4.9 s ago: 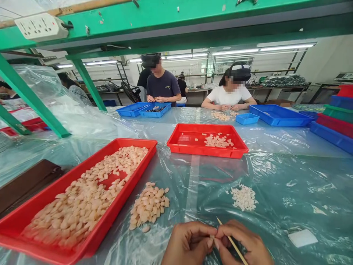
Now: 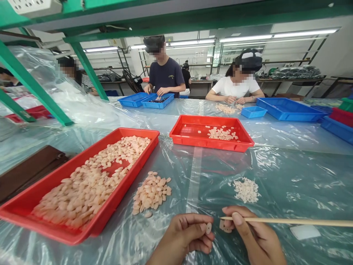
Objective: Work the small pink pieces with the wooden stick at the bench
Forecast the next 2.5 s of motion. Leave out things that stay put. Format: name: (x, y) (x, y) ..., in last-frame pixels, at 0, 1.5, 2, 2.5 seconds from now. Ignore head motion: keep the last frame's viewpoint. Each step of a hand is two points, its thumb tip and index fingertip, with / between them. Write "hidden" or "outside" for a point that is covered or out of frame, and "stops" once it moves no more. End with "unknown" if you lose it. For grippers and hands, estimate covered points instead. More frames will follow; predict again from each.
thin wooden stick: (287, 221) hidden hidden (233, 238)
left hand: (212, 223)/(214, 222) (168, 187)/(175, 192) (216, 226)/(213, 228) (221, 233)/(220, 234)

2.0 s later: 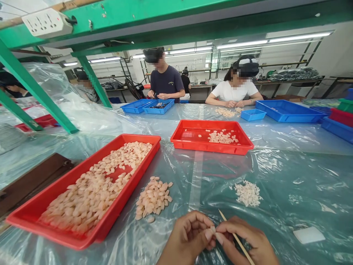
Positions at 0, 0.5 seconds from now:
small pink oval piece: (213, 230) (216, 236)
left hand: (217, 229)/(215, 231) (223, 236)/(222, 237)

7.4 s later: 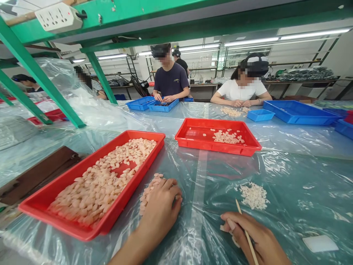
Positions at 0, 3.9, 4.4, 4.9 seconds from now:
small pink oval piece: hidden (219, 253) (216, 246) (213, 239)
left hand: (177, 196)/(182, 201) (222, 248)/(216, 230) unknown

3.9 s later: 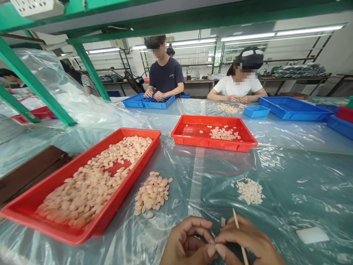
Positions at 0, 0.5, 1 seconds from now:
small pink oval piece: (215, 251) (212, 244) (209, 237)

